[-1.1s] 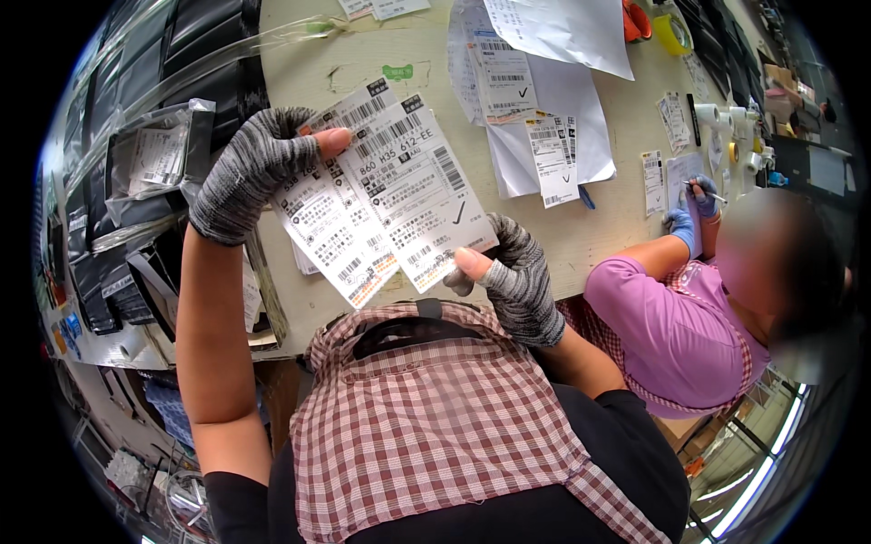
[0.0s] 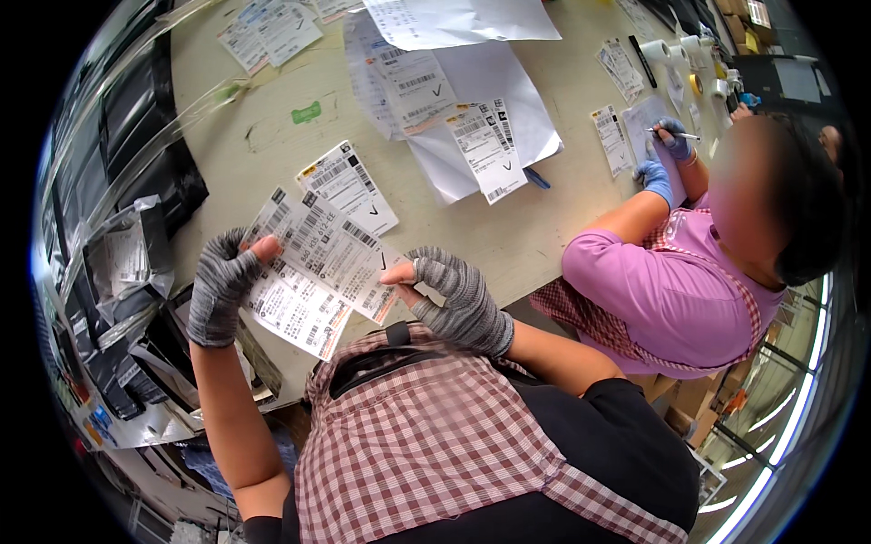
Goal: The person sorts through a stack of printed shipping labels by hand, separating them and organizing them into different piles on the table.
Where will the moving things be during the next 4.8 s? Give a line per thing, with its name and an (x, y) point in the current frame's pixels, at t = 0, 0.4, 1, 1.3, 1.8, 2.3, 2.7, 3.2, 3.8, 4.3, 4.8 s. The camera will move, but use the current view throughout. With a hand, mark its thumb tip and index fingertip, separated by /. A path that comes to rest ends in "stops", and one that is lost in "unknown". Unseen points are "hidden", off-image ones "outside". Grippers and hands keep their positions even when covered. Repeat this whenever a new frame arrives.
white printed shipping label: (340, 256) (390, 237) (428, 188) (448, 177) (396, 193) (352, 194) stops
white printed shipping label: (297, 305) (269, 303) (252, 329) (254, 330) (251, 329) (278, 306) (287, 272) (308, 241) (317, 247) (298, 300) (273, 289)
white printed shipping label: hidden hidden hidden hidden hidden hidden (257, 326) (255, 292) (192, 285) (197, 288) (221, 280)
left hand: (272, 245)/(270, 255) (231, 275)/(235, 280) (214, 306)/(224, 309) (213, 305)/(224, 310) (210, 306)/(222, 310) (231, 289)/(236, 291) (210, 273)/(227, 254) (232, 290)/(247, 280) (159, 304)/(169, 291) (164, 307)/(175, 295) (185, 292)/(199, 285)
right hand: (406, 288)/(390, 276) (445, 270)/(434, 256) (469, 229)/(464, 211) (484, 225)/(480, 205) (433, 231)/(426, 212) (353, 250)/(349, 241) (319, 316)/(318, 289) (328, 281)/(340, 281) (345, 266)/(346, 263) (317, 280)/(281, 252) (299, 281)/(298, 272)

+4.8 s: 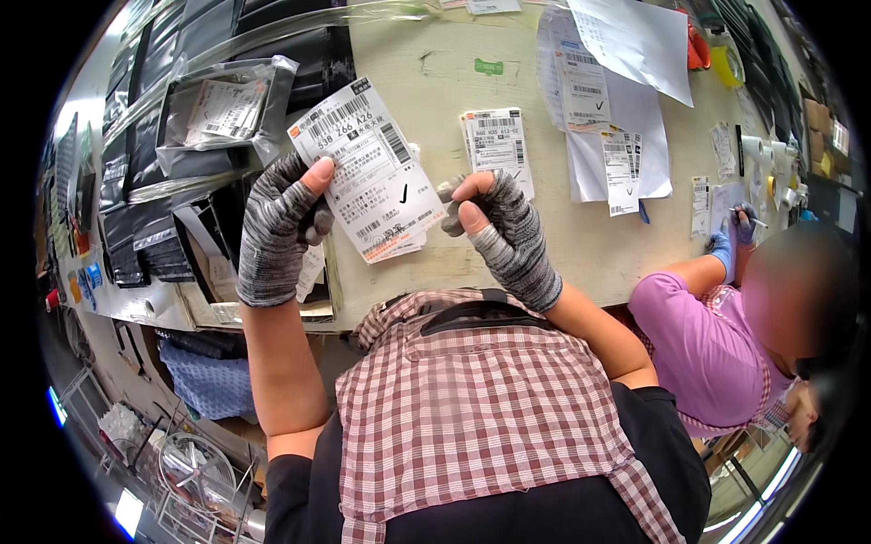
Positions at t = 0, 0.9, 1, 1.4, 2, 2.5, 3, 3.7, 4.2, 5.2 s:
white printed shipping label: (406, 245) (406, 245) (406, 245) (406, 245) (402, 204) (396, 205) (399, 197) (399, 192) stops
white printed shipping label: (367, 169) (474, 149) (497, 148) (495, 155) stops
stack of shipping labels: (407, 179) (407, 179) (407, 179) (407, 179) (407, 179) (396, 197) (395, 193) stops
left hand: (326, 159)/(336, 162) (377, 168)/(370, 147) (372, 179)/(363, 153) (381, 216)/(367, 180) (389, 239)/(360, 187) (405, 268)/(373, 189) (409, 256)/(389, 182) (400, 250)/(392, 182) (404, 247)/(394, 182) (408, 242)/(397, 178)
right hand: (459, 205)/(457, 197) (508, 198)/(510, 183) (527, 189)/(527, 177) (528, 184)/(524, 176) (529, 187)/(522, 178) (441, 250)/(439, 220) (431, 243)/(427, 215) stops

